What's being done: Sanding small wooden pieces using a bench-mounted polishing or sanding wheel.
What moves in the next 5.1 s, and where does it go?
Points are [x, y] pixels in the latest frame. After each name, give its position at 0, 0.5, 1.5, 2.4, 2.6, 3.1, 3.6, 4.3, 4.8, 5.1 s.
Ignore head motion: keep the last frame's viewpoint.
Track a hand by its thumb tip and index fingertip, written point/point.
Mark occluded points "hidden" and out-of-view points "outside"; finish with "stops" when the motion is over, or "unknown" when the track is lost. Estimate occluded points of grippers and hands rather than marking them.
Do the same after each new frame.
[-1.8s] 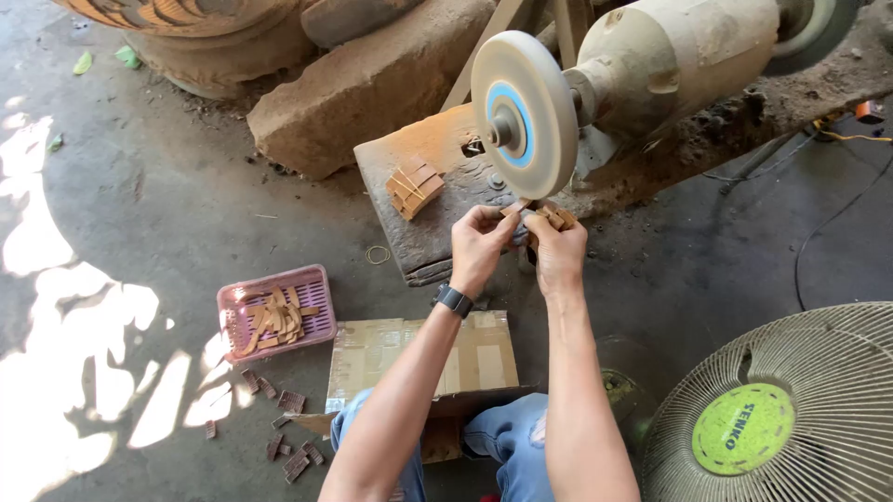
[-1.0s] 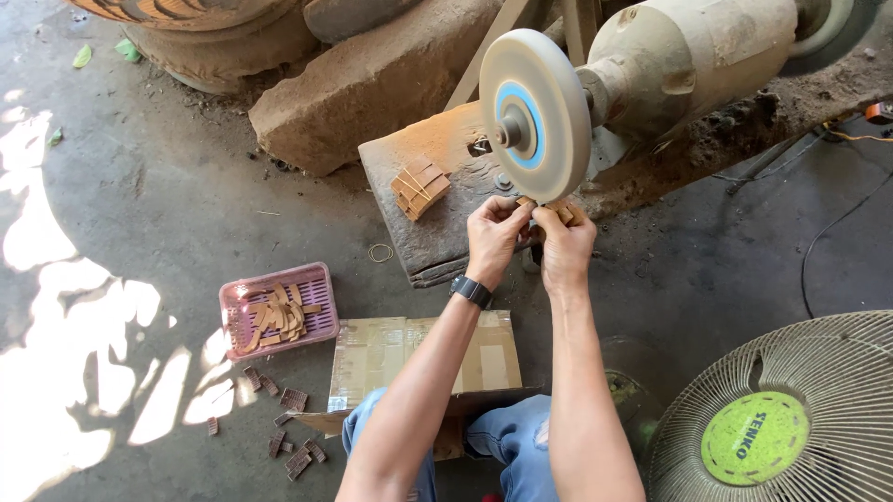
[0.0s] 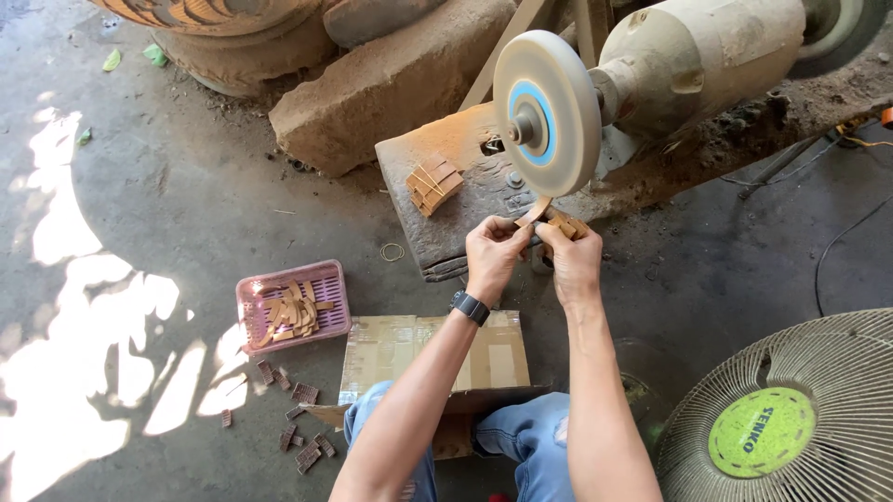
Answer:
handful of small wooden strips: [565, 223] [573, 222] [577, 224] [560, 221] [559, 220] [568, 220] [565, 225] [530, 237] [242, 339] [216, 368]
small curved wooden strip: [534, 212] [541, 227] [535, 206] [526, 208] [527, 207] [534, 209] [533, 210] [513, 221] hidden hidden
left hand: [528, 225]/[521, 229] [546, 239]/[531, 227] [525, 211]/[524, 215] [523, 214]/[518, 218] [524, 215]/[519, 216] [529, 220]/[523, 222] [526, 224]/[519, 227] [503, 259]/[493, 247] [254, 292]/[290, 278] [227, 348]/[256, 336]
right hand: [541, 225]/[540, 219] [554, 217]/[564, 221] [554, 207]/[557, 201] [536, 217]/[536, 209] [537, 217]/[535, 211] [544, 219]/[544, 215] [541, 222]/[541, 213] [516, 223]/[519, 217] [249, 327]/[267, 264] [274, 292]/[279, 260]

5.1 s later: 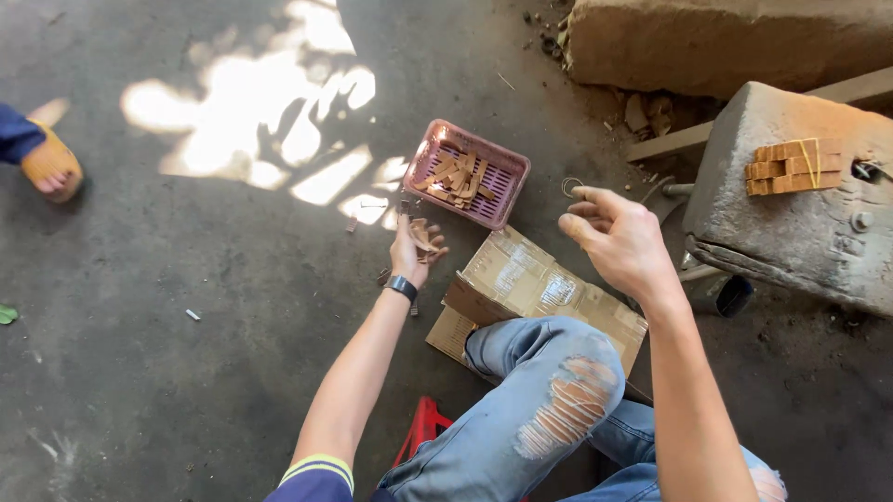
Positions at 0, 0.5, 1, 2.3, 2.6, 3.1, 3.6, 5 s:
rubber-banded bundle of curved wooden pieces: [794, 166] [794, 166] hidden [820, 277] [851, 332] [838, 406] [858, 421] [786, 416]
handful of small wooden strips: [424, 241] [483, 161] hidden hidden hidden hidden hidden hidden
left hand: [402, 215]/[425, 220] [420, 191]/[427, 211] [415, 298]/[399, 273] [679, 282]/[678, 264] [808, 345]/[814, 305] [772, 301]/[825, 331] [854, 402]/[862, 340] [742, 349]/[775, 349]
right hand: [565, 223]/[577, 191] [560, 221]/[565, 198] [528, 203]/[529, 177] [794, 280]/[856, 275] [845, 373]/[886, 354] [883, 466]/outside outside outside/[868, 370]

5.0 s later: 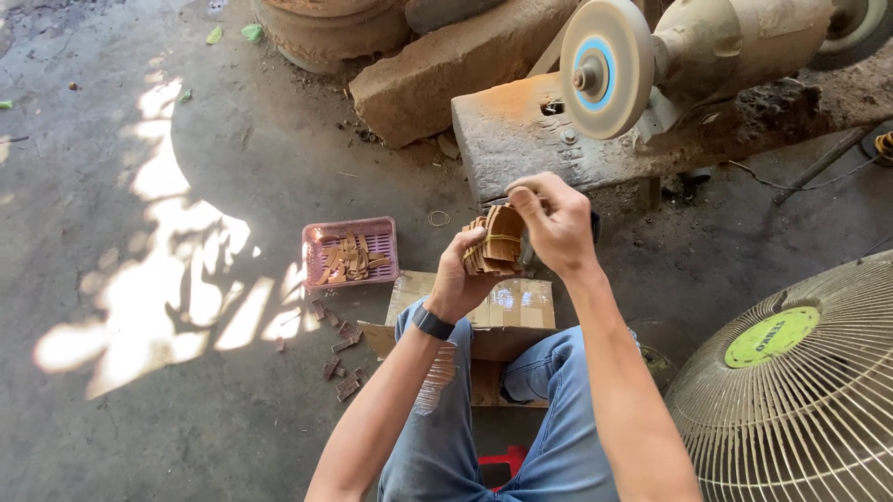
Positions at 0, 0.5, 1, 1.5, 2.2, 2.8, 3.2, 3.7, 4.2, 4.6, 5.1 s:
rubber-banded bundle of curved wooden pieces: [495, 244] [497, 268] [501, 135] [495, 130] stops
small stack of curved wooden strips: hidden [529, 186] [551, 281] [564, 253] [556, 262] [568, 308] [552, 260] [520, 276] [535, 245] [553, 184] [557, 185]
small curved wooden strip: hidden hidden hidden hidden hidden hidden hidden [542, 241] [600, 204] [573, 177] [573, 169]
left hand: [476, 226]/[503, 218] [475, 226]/[515, 248] [502, 155]/[490, 118] [544, 253]/[532, 225] [573, 257]/[547, 264] [565, 314]/[546, 302] [531, 250]/[498, 215] [521, 247]/[542, 225] [536, 218]/[532, 212] [574, 190]/[563, 177] [570, 182]/[566, 176]
right hand: [514, 194]/[512, 194] [559, 129]/[561, 168] [589, 234]/[580, 261] [608, 216]/[581, 240] [600, 263]/[565, 267] [521, 328]/[515, 319] [535, 260]/[539, 250] [544, 253]/[550, 251] [604, 211]/[604, 204] [580, 179]/[576, 179] [574, 176]/[572, 172]

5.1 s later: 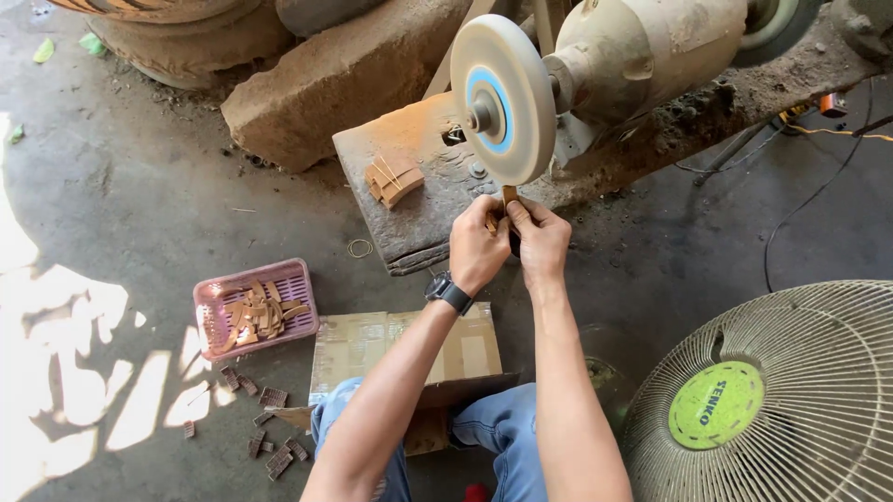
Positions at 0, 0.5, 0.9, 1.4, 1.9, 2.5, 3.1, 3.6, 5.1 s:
small stack of curved wooden strips: [493, 223] [494, 225] [490, 226] [493, 225] [497, 227] [501, 228] [500, 227] [503, 226] [475, 236]
small curved wooden strip: [509, 198] [507, 200] [505, 197] [509, 199] [512, 199] [516, 202] [515, 201] [518, 201] [527, 204]
left hand: [507, 218]/[501, 211] [506, 217]/[501, 207] [502, 218]/[497, 208] [505, 219]/[500, 211] [508, 220]/[504, 211] [515, 221]/[510, 211] [513, 222]/[509, 212] [514, 220]/[510, 211] [488, 215]/[481, 203]
right hand: [511, 204]/[509, 197] [511, 201]/[509, 193] [506, 201]/[504, 194] [512, 202]/[509, 196] [516, 203]/[514, 196] [520, 203]/[519, 196] [517, 202]/[517, 194] [519, 202]/[520, 193] [532, 204]/[530, 198]

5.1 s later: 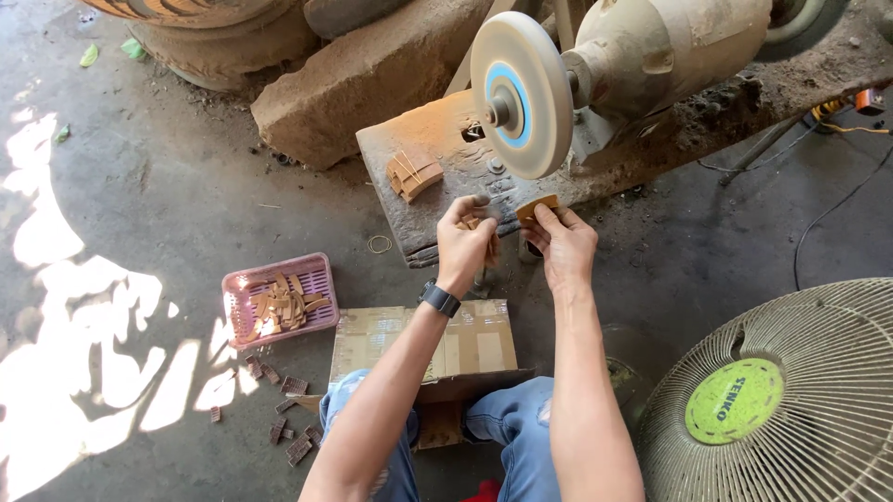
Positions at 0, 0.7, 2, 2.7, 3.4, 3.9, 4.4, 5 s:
small stack of curved wooden strips: [483, 237] [497, 232] [493, 224] [482, 231] [487, 233] [520, 250] [477, 223] [494, 220]
small curved wooden strip: [536, 206] [521, 199] [523, 204] [512, 207] [531, 218] [544, 205] [507, 201] [521, 202]
left hand: [496, 217]/[489, 205] [510, 202]/[508, 205] [521, 208]/[511, 218] [508, 221]/[498, 230] [516, 224]/[504, 216] [530, 209]/[524, 216] [497, 209]/[491, 212] [520, 203]/[513, 211]
right hand: [541, 207]/[538, 201] [535, 198]/[534, 194] [532, 212]/[527, 193] [519, 221]/[517, 197] [533, 216]/[529, 208] [556, 210]/[556, 204] [522, 202]/[517, 199] [533, 210]/[527, 192]

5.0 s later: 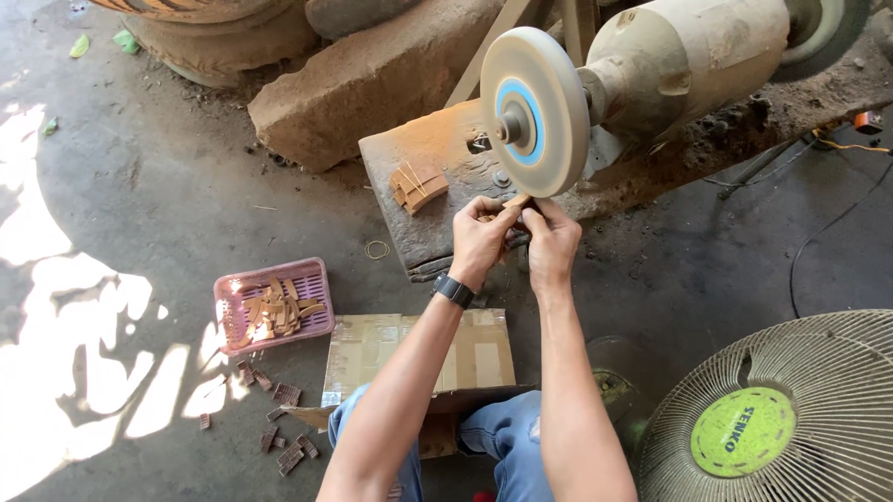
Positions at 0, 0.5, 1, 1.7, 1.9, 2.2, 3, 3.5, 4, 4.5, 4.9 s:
small stack of curved wooden strips: [490, 220] [489, 223] [497, 220] [485, 233] [476, 250] [475, 249] [511, 230] stops
small curved wooden strip: [516, 202] [517, 206] [523, 205] [517, 208] [532, 230] [512, 234] [553, 218] stops
small curved wooden strip: hidden hidden hidden hidden hidden [486, 226] [530, 205] stops
left hand: [515, 204]/[508, 211] [518, 209]/[510, 213] [523, 204]/[516, 213] [511, 220]/[503, 222] [479, 207]/[481, 209] [465, 209]/[469, 204] [529, 224]/[522, 220] stops
right hand: [529, 211]/[523, 192] [532, 213]/[531, 190] [536, 210]/[531, 191] [531, 205]/[526, 200] [538, 214]/[535, 213] [495, 242]/[498, 240] [535, 211]/[535, 209] stops

